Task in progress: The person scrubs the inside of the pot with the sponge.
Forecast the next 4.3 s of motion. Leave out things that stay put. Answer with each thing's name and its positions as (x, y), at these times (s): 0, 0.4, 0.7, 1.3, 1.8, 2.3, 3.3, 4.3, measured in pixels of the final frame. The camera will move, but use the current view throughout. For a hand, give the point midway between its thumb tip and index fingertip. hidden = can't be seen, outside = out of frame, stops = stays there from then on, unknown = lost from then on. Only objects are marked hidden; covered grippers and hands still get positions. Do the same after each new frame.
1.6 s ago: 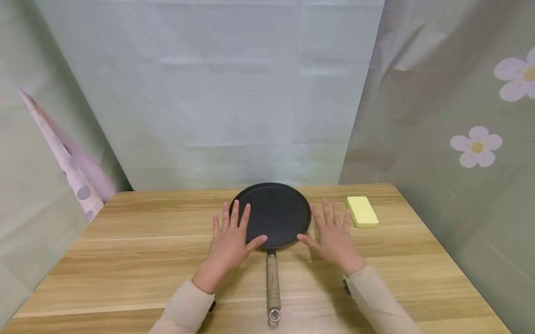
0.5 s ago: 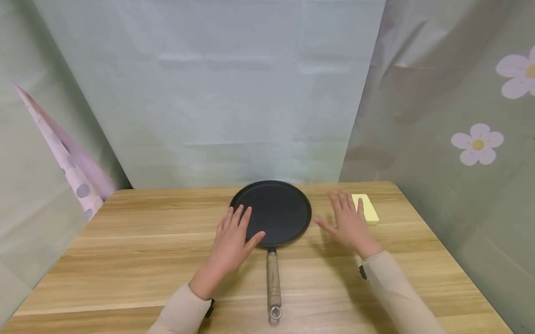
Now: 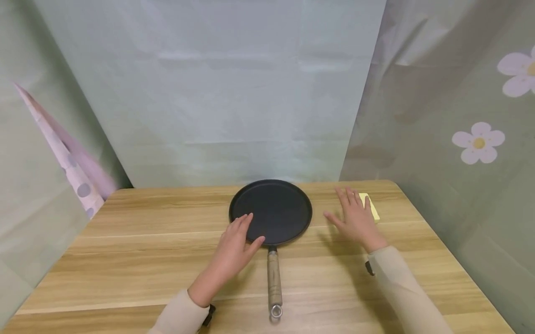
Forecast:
yellow sponge: (364, 207) (364, 207) (364, 207) (364, 207) (364, 207) (361, 206) (358, 203) (327, 195)
left hand: (248, 228) (252, 238) (256, 247) (258, 258) (263, 265) stops
right hand: (323, 201) (333, 197) (337, 196) unknown

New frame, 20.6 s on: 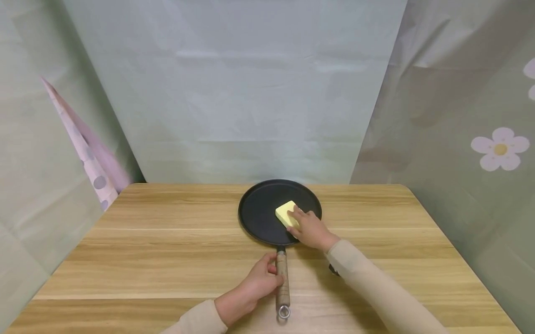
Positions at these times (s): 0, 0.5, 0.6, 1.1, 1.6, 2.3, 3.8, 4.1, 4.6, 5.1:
yellow sponge: (290, 217) (286, 219) (285, 219) (276, 220) (266, 219) (261, 222) (273, 229) (277, 230) (279, 226) (291, 209)
right hand: (279, 221) (273, 224) (272, 224) (264, 224) (254, 224) (249, 227) (264, 234) (269, 234) (271, 230) (284, 213)

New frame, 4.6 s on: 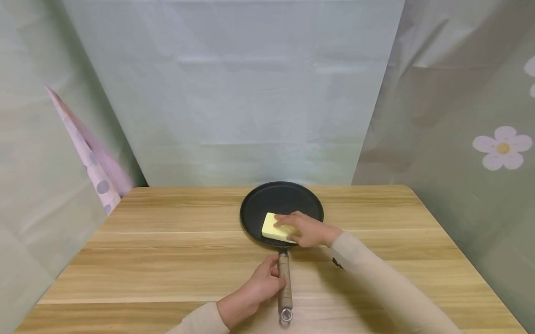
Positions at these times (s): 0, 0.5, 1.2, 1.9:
yellow sponge: (280, 228) (292, 211) (338, 202) (350, 209)
right hand: (272, 232) (285, 215) (327, 200) (338, 206)

